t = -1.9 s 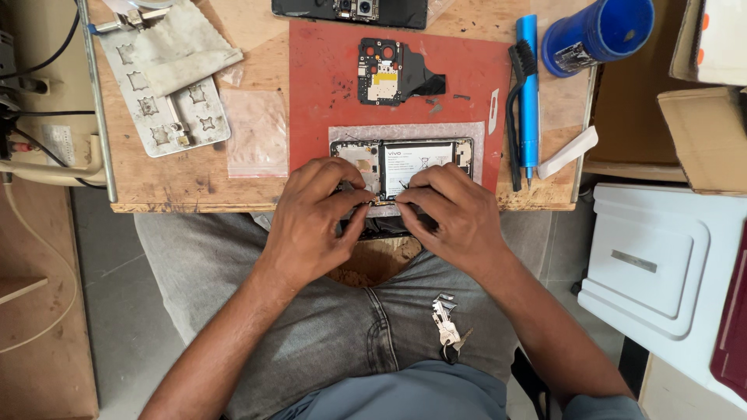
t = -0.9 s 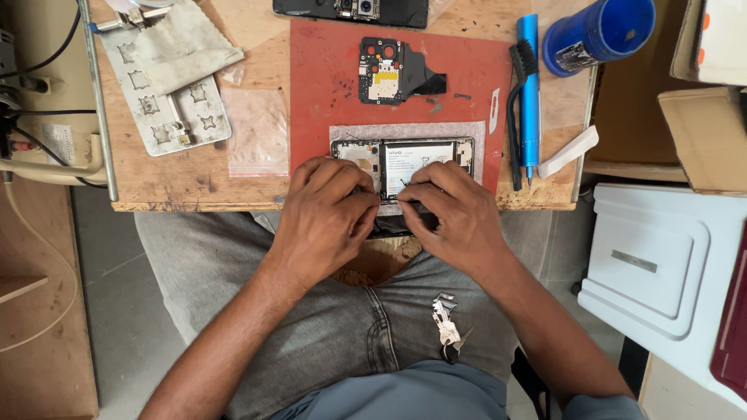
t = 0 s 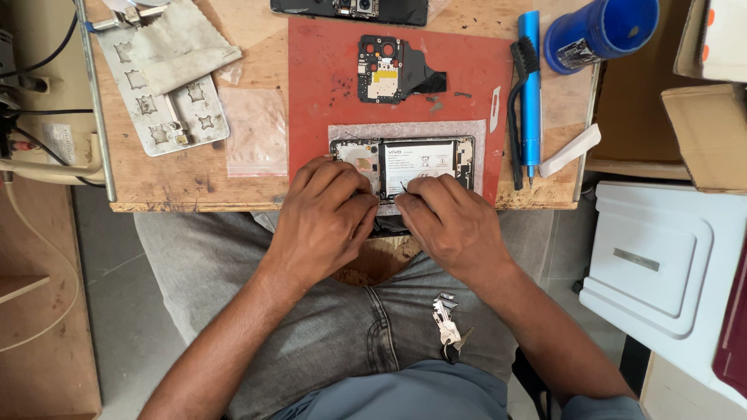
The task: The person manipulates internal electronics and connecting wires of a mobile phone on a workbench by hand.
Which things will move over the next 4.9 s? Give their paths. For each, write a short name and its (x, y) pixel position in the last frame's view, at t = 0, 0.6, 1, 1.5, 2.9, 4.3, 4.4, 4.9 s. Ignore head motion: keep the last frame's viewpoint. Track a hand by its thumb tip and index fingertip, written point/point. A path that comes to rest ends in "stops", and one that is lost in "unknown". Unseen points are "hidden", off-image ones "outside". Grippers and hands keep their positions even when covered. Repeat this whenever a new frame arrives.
left hand: (375, 210)/(370, 202) (365, 221)/(370, 205) (364, 217)/(369, 203) (369, 215)/(369, 206) (370, 225)/(376, 207) stops
right hand: (402, 209)/(402, 198) (415, 217)/(403, 198) (412, 211)/(403, 197) (403, 211)/(404, 200) (408, 214)/(404, 202) stops

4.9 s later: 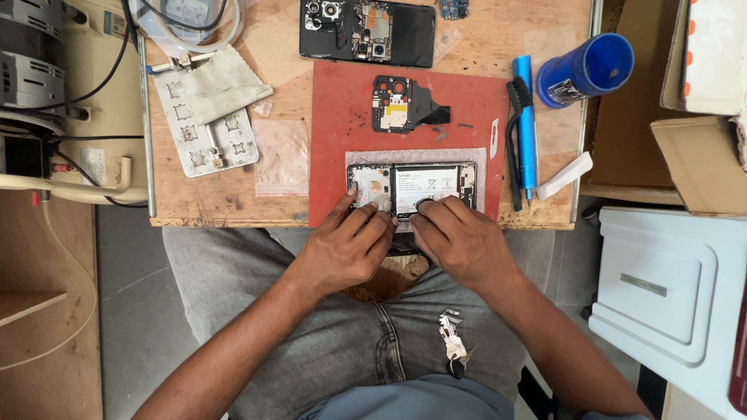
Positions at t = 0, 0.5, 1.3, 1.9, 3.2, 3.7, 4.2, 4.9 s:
thin metal blade: (494, 138) (494, 138) (494, 138) (494, 138) (486, 138) (488, 175) (419, 220) (414, 220)
right hand: (417, 230)/(417, 217) (425, 234)/(419, 221) (430, 237)/(418, 223) (456, 215)/(438, 204) (494, 149)/(502, 142) (483, 176)/(484, 167) (425, 222)/(429, 215) (425, 217)/(421, 209)

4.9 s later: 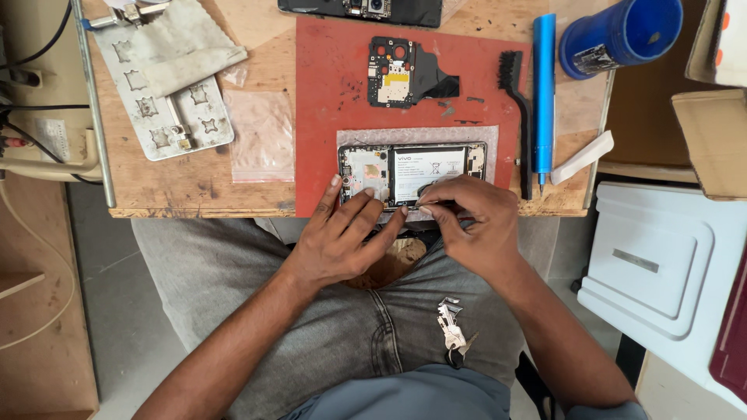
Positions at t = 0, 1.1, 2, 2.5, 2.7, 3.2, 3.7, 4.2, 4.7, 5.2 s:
left hand: (386, 228)/(397, 213) (386, 231)/(400, 217) (385, 228)/(400, 218) (386, 227)/(399, 217) (384, 227)/(397, 218) (384, 229)/(398, 211) (378, 235)/(397, 212) (376, 222)/(384, 212) (377, 218)/(374, 195) (381, 218)/(377, 203)
right hand: (429, 203)/(425, 196) (430, 206)/(430, 200) (428, 208)/(429, 202) (431, 204)/(433, 189) (441, 208)/(431, 188) (415, 214)/(417, 199) (416, 213)/(417, 198) (415, 219)/(420, 197) (441, 201)/(430, 187) (419, 202)/(420, 184)

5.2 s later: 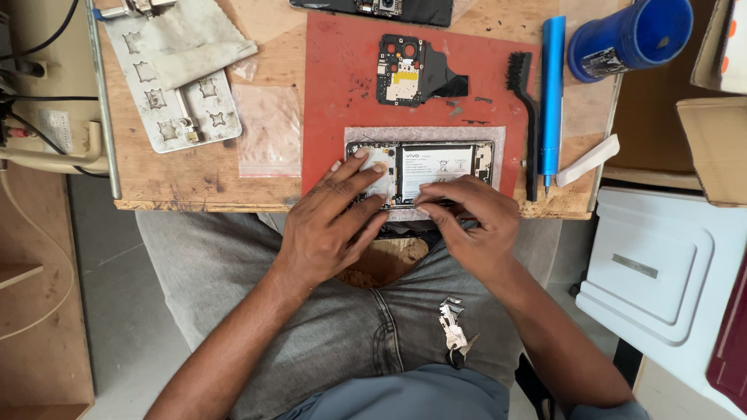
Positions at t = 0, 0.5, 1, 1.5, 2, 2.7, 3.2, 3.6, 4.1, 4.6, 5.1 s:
right hand: (422, 201)/(425, 183) (420, 206)/(415, 194) (423, 202)/(429, 166) (420, 205)/(421, 192) (411, 211)/(412, 202) (401, 214)/(403, 206) (401, 224)/(391, 211) (421, 202)/(416, 187) (422, 206)/(422, 197) (418, 209)/(418, 203) (423, 202)/(416, 187)

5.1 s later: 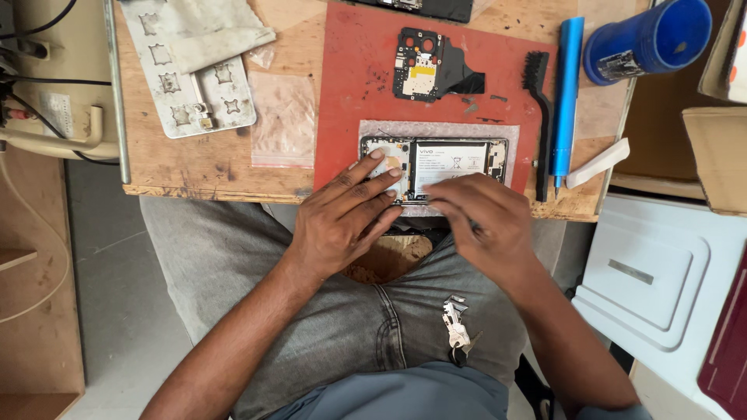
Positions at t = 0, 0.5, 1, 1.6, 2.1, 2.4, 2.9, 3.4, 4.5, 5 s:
thin metal blade: (425, 202) (415, 196) (406, 196) (411, 199) (412, 200) (405, 198) (406, 198) (407, 199) (415, 202) (420, 204)
right hand: (437, 197)/(431, 181) (421, 202)/(426, 194) (415, 200)/(419, 192) (424, 205)/(422, 191) (417, 208)/(421, 194) (415, 202)/(423, 192) (412, 198)/(416, 189) (419, 200)/(423, 190) (424, 207)/(436, 201) (425, 212)/(437, 200)

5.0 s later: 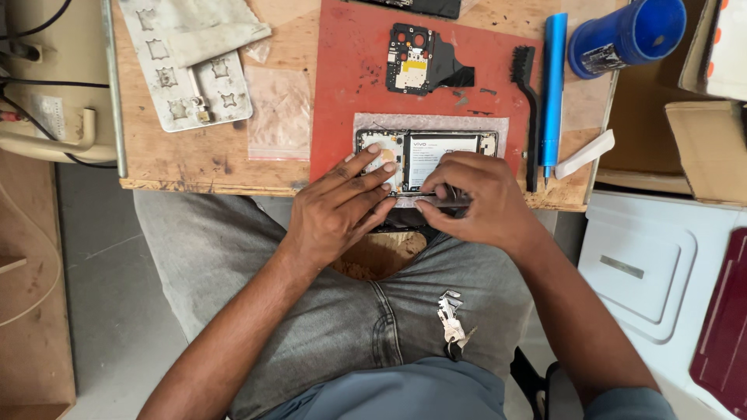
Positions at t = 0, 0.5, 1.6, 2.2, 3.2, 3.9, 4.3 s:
thin metal blade: (416, 196) (407, 198) (403, 200) (440, 189) (411, 196) (417, 195) (441, 196)
right hand: (420, 205)/(432, 192) (414, 201)/(427, 195) (412, 204)/(425, 199) (456, 176)/(459, 146) (415, 201)/(421, 196) (427, 193)/(433, 185) (445, 180)/(449, 169)

